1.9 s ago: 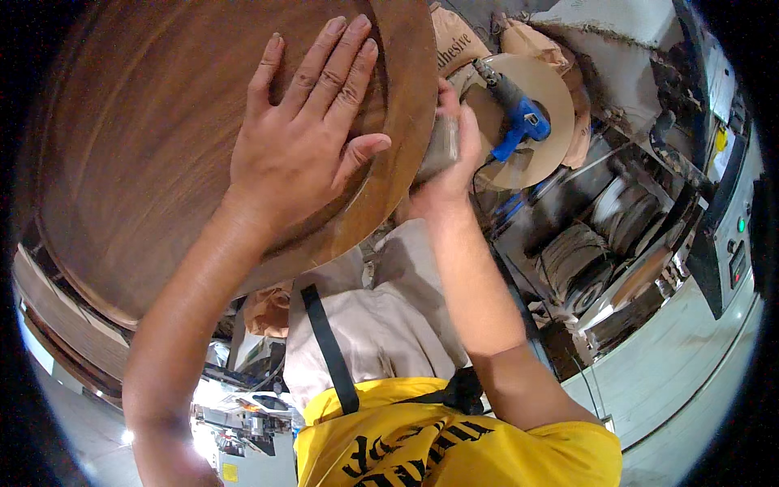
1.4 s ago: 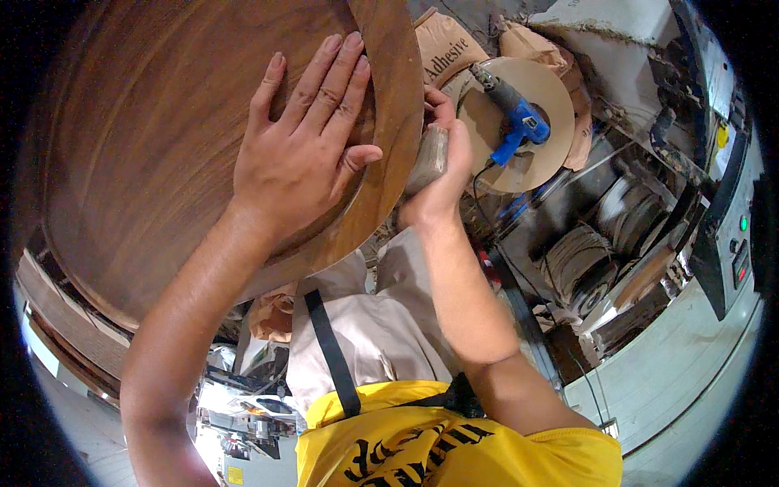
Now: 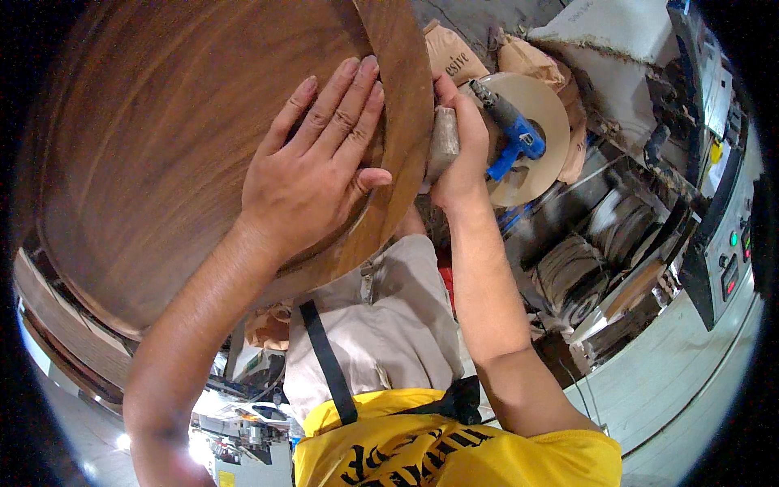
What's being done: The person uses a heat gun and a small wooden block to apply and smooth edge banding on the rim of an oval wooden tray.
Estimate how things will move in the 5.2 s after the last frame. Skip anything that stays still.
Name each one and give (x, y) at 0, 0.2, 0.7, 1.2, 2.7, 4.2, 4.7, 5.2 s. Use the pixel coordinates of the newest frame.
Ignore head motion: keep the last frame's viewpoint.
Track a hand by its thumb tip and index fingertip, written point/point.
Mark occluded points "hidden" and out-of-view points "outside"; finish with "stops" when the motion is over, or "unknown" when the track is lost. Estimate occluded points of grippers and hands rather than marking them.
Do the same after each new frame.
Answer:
oval wooden tray: (207, 140) (209, 135) (207, 139) (214, 137) (208, 141) (175, 122) (151, 127) (154, 134)
small wooden block: (443, 140) (447, 98) (454, 121) (453, 153) (432, 188) (469, 153) (492, 126) outside
right hand: (448, 84)/(412, 74) (447, 53)/(410, 47) (458, 69)/(422, 62) (463, 99)/(434, 84) (456, 148)/(428, 129) (449, 162)/(501, 110) (460, 116)/(469, 99) outside

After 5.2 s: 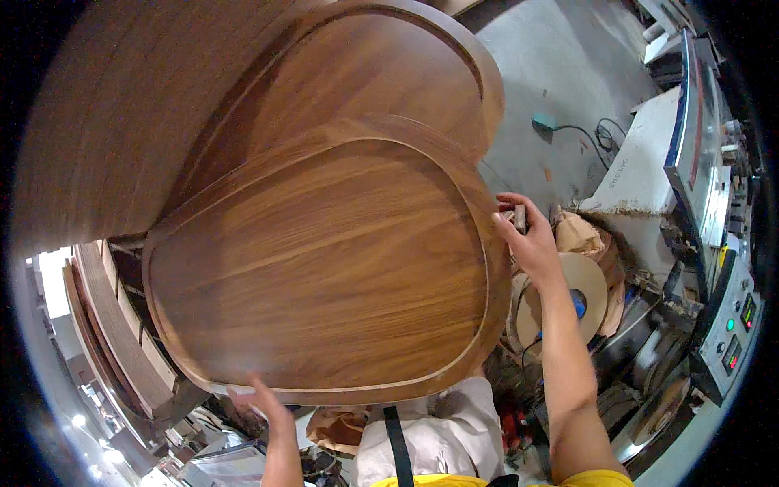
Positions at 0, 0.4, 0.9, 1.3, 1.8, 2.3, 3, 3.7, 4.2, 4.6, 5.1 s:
oval wooden tray: (324, 262) (309, 272) (312, 310) (315, 326) (326, 343) (324, 326) (315, 342) (323, 339) (335, 337) stops
small wooden block: (520, 219) (499, 169) (543, 269) (528, 319) (519, 320) (414, 378) (387, 380) stops
blue heat gun: (577, 304) (577, 304) (577, 304) (577, 304) (577, 304) (577, 304) (545, 296) (603, 271) hidden hidden hidden
left hand: (249, 371)/(231, 378) (251, 382)/(268, 376) (256, 385)/(267, 382) (310, 413)/(311, 404) (384, 435)/(391, 424) (382, 434)/(390, 424) (363, 442)/(374, 431) (372, 440)/(378, 431) stops
right hand: (498, 217)/(503, 201) (477, 166)/(485, 173) (507, 217)/(513, 219) (502, 275)/(505, 276) (503, 322)/(517, 315) (383, 394)/(372, 374) (534, 314)/(548, 318) (608, 288)/(617, 275) unknown

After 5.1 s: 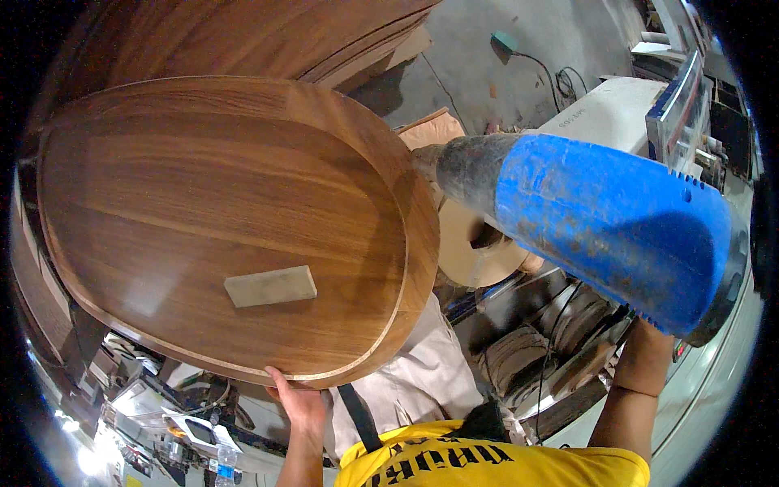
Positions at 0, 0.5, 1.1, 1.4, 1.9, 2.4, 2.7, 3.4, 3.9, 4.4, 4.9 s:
blue heat gun: hidden hidden hidden hidden hidden (490, 42) (514, 61) (569, 120) (583, 150) (584, 189) (569, 98)

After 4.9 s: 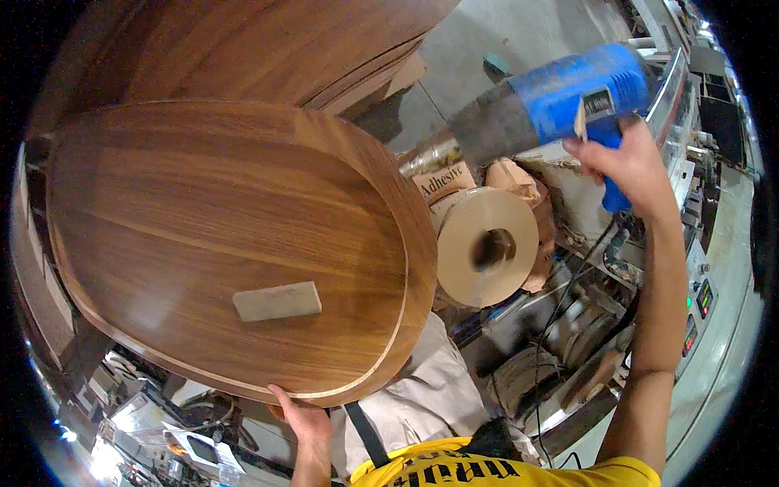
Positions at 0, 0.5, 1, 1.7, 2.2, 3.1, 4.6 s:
blue heat gun: (548, 107) (517, 82) (493, 61) (449, 23) (434, 13) (442, 15) (507, 74)
right hand: (573, 145)/(583, 128) (538, 112)/(544, 109) (516, 90)/(528, 93) (475, 50)/(494, 48) (466, 37)/(489, 35) (478, 38)/(501, 39) (536, 109)/(543, 95)

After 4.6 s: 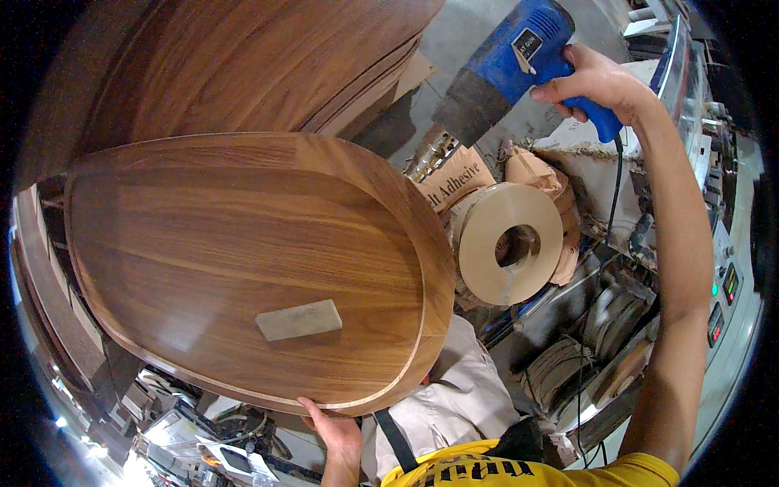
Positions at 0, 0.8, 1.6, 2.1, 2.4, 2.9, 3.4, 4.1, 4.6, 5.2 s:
blue heat gun: (505, 67) (528, 97) (456, 65) (405, 55) (418, 55) (471, 69) (487, 83) (502, 97) (520, 112) (537, 125)
right hand: (540, 100)/(547, 84) (578, 152)/(590, 102) (533, 111)/(535, 67) (484, 95)/(488, 51) (495, 100)/(501, 53) (532, 119)/(540, 68) (563, 145)/(573, 98) (572, 158)/(580, 108) (576, 173)/(592, 132) (580, 183)/(590, 131)

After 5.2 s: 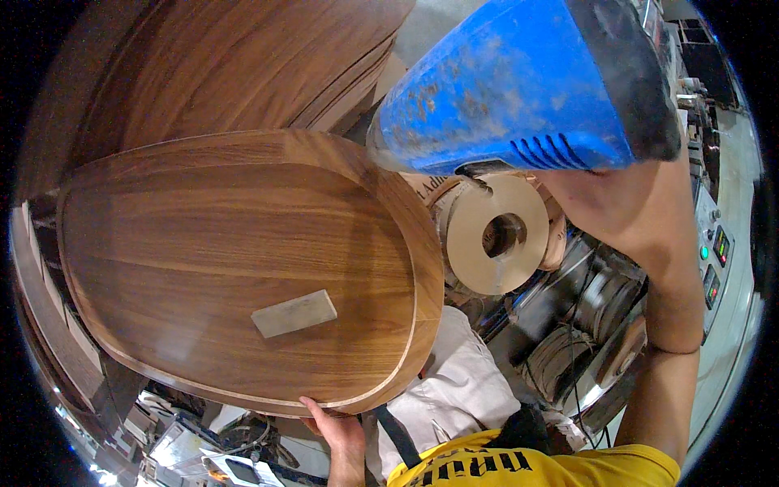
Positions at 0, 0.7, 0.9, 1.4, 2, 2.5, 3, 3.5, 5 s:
oval wooden tray: (239, 270) (238, 273) (241, 272) (239, 273) (242, 273) (244, 274) (244, 273) (245, 272) (237, 286)
blue heat gun: (499, 97) (461, 61) (487, 54) (472, 59) (437, 38) (424, 27) (405, 23) (387, 28) (492, 219)
left hand: (304, 401)/(310, 389) (305, 400)/(304, 394) (307, 400)/(305, 395) (306, 401)/(306, 395) (306, 401)/(305, 399) (308, 403)/(309, 397) (306, 403)/(320, 388) (308, 400)/(322, 386) (240, 399)/(243, 389)
right hand: (545, 144)/(548, 96) (513, 95)/(524, 66) (515, 84)/(525, 78) (501, 86)/(512, 83) (469, 64)/(484, 63) (454, 51)/(474, 51) (455, 44)/(476, 30) (449, 67)/(449, 23) (497, 228)/(505, 231)

